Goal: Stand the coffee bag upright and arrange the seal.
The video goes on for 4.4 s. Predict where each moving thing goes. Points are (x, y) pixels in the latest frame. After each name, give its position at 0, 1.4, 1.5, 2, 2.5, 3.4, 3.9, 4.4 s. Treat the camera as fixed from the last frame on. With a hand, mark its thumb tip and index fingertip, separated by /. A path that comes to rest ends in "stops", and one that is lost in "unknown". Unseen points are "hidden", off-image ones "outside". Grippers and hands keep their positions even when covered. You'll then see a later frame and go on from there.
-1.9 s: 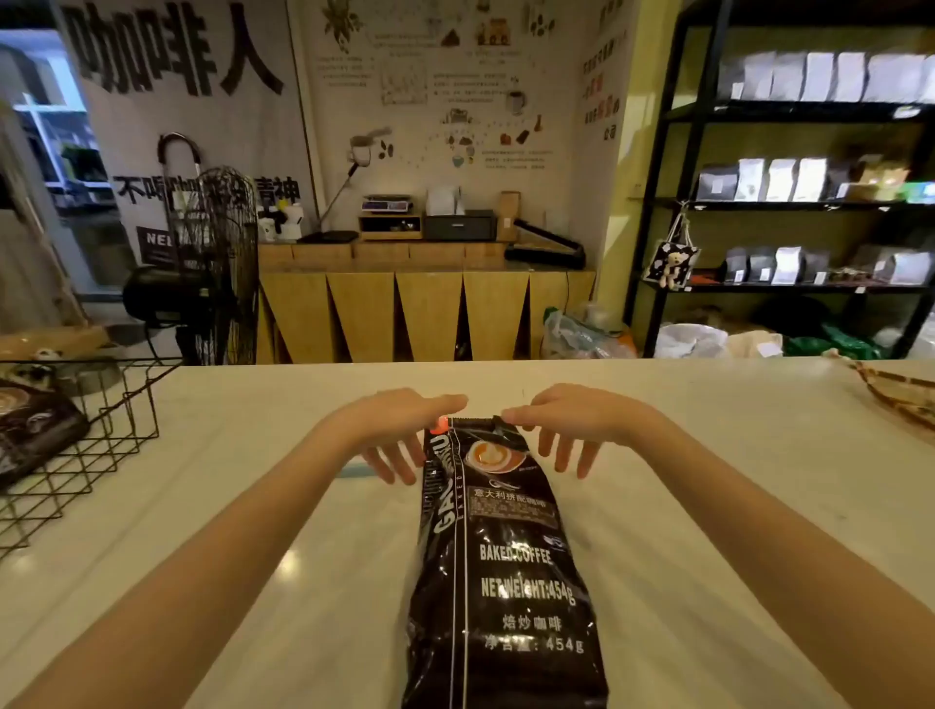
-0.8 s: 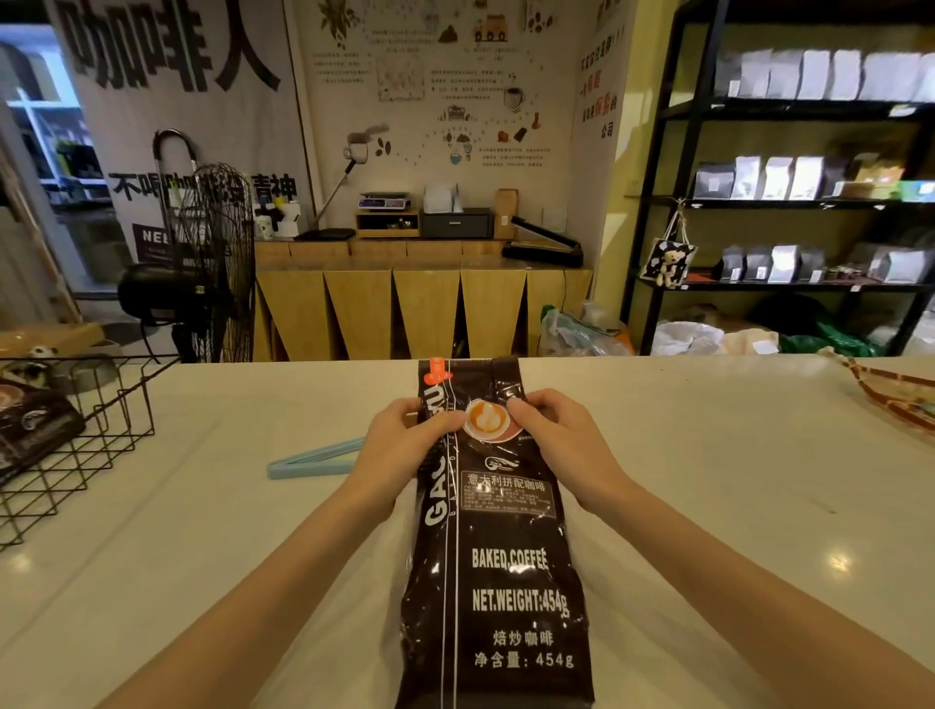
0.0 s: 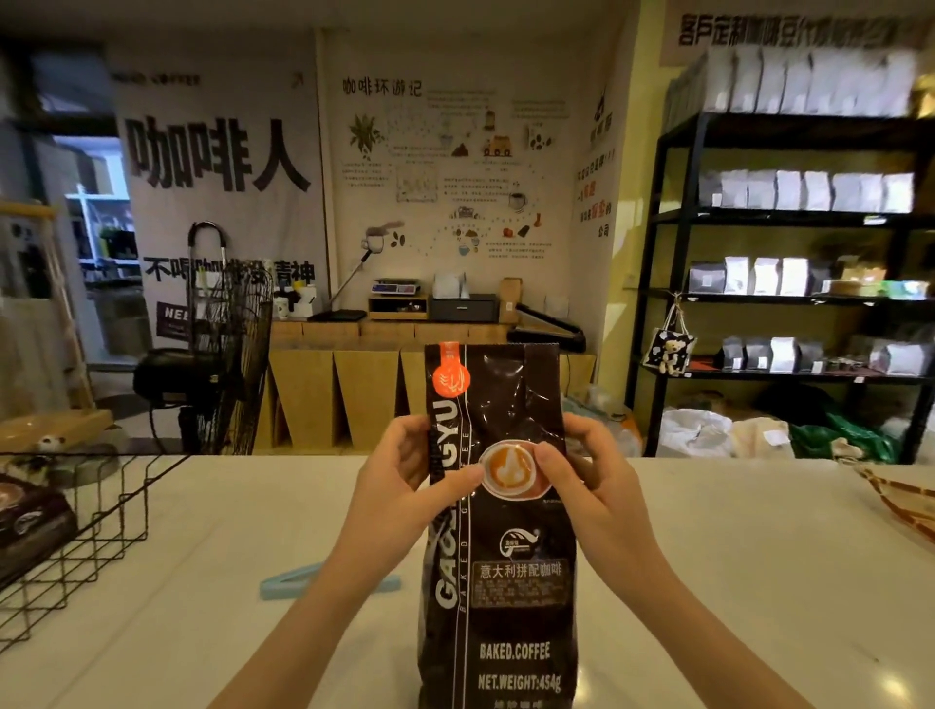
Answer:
dark brown coffee bag: (500, 558) (512, 571) (515, 572) (515, 565) (509, 569) stops
left hand: (484, 474)/(452, 424) (541, 542)/(472, 455) (539, 548)/(479, 457) (518, 534)/(488, 488) (508, 543)/(480, 487) (603, 340)/(569, 347) (590, 345)/(566, 346) (604, 323)/(561, 349)
right hand: (540, 454)/(537, 422) (388, 327)/(447, 367) (414, 335)/(454, 370) (457, 290)/(463, 351) (467, 308)/(468, 296) (511, 518)/(517, 466) (503, 532)/(517, 479) (509, 505)/(519, 476)

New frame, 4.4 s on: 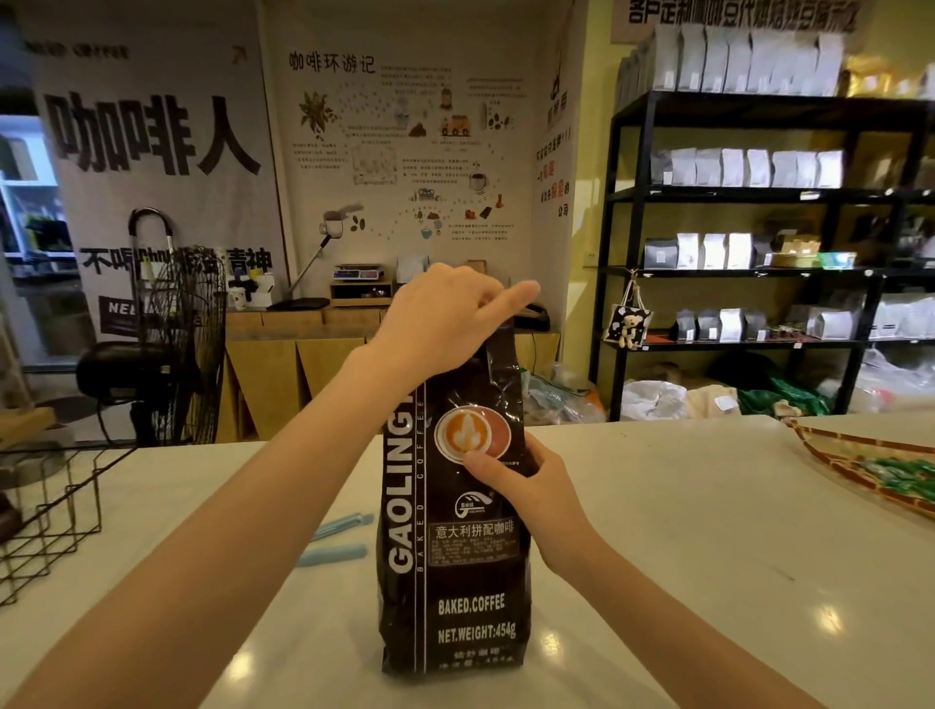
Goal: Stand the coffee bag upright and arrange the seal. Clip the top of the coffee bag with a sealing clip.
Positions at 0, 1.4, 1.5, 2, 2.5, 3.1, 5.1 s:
dark brown coffee bag: (456, 517) (456, 526) (456, 529) (455, 537) (453, 541) (455, 545) (426, 543)
light blue sealing clip: (324, 544) (324, 544) (324, 544) (324, 544) (324, 544) (324, 544) (440, 351)
left hand: (539, 284)/(504, 313) (430, 425)/(423, 352) (432, 424)/(428, 353) (440, 443)/(427, 353) (434, 422)/(435, 399) (433, 421)/(432, 387) (407, 408)/(414, 420)
right hand: (459, 462)/(469, 435) (491, 437)/(485, 375) (494, 438)/(486, 375) (494, 439)/(491, 370) (495, 431)/(484, 387) (495, 408)/(485, 393) (474, 387)/(461, 396)

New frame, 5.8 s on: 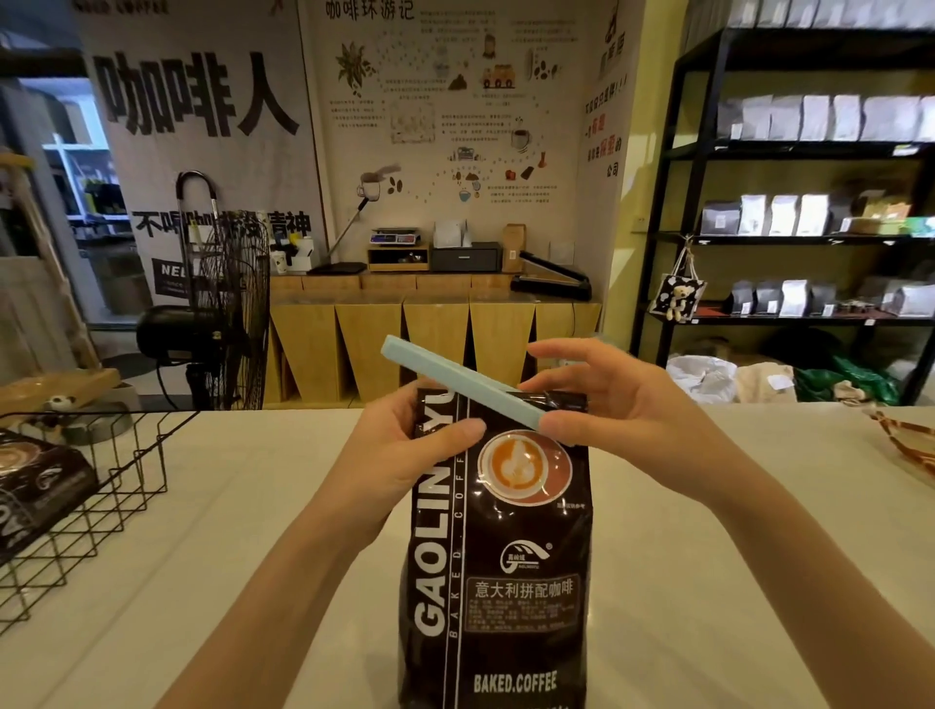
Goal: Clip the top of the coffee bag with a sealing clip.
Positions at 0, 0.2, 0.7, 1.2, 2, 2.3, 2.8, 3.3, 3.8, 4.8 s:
dark brown coffee bag: (497, 564) (497, 575) (498, 586) (498, 578) (497, 581) (497, 582) (505, 585) (506, 587) (500, 576) (484, 567)
light blue sealing clip: (470, 384) (467, 399) (476, 413) (465, 430) (489, 470) (485, 453) (505, 431) (511, 433) (509, 426) (503, 413)
left hand: (482, 439)/(480, 398) (492, 450)/(465, 356) (479, 419)/(452, 348) (457, 422)/(439, 411) (428, 483)/(449, 413) (454, 470)/(432, 428) (476, 438)/(454, 417) (487, 436)/(464, 413) (471, 429)/(449, 409) (602, 380)/(602, 370)
right hand: (546, 420)/(521, 354) (542, 433)/(502, 382) (526, 446)/(483, 408) (543, 450)/(520, 406) (540, 406)/(530, 405) (538, 402)/(531, 401) (552, 392)/(550, 417) (550, 381)/(544, 413) (569, 442)/(549, 394) (559, 420)/(547, 396)

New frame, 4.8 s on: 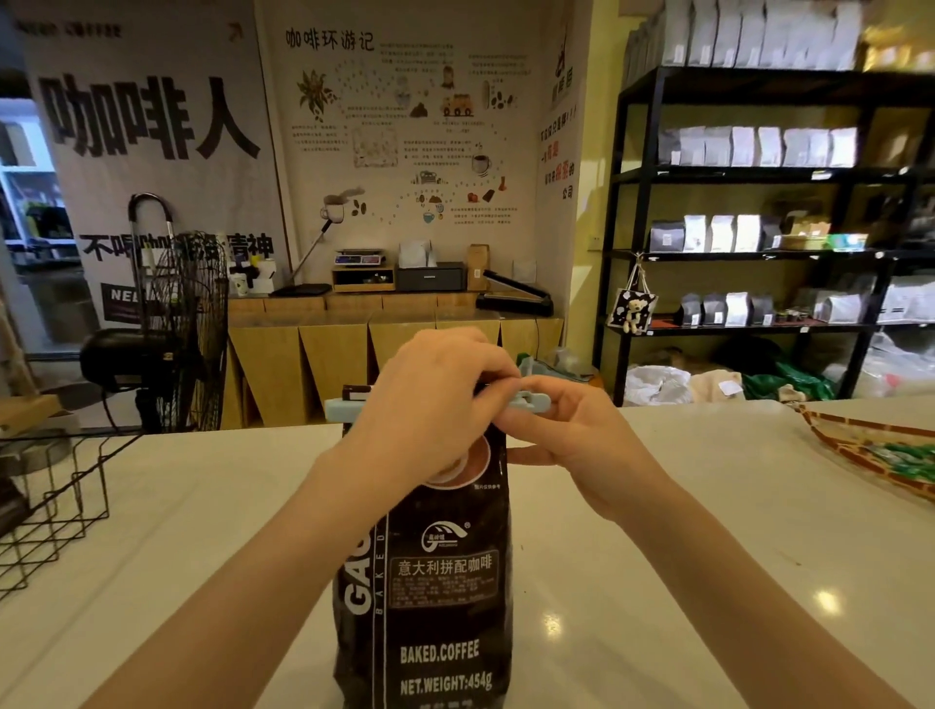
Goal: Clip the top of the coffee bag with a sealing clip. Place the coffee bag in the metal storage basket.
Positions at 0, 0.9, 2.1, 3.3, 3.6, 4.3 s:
dark brown coffee bag: (425, 553) (422, 533) (417, 537) (418, 542) (413, 549) (410, 553)
light blue sealing clip: (438, 405) (445, 403) (430, 405) (424, 405) (419, 412) (417, 415)
left hand: (530, 371)/(532, 364) (476, 415)/(459, 380) (458, 400)/(442, 369) (397, 589)/(394, 479) (402, 587)/(371, 488) (394, 583)/(355, 493)
right hand: (493, 411)/(483, 390) (484, 408)/(483, 385) (491, 400)/(485, 377) (444, 573)/(433, 488) (438, 557)/(436, 497) (431, 556)/(439, 492)

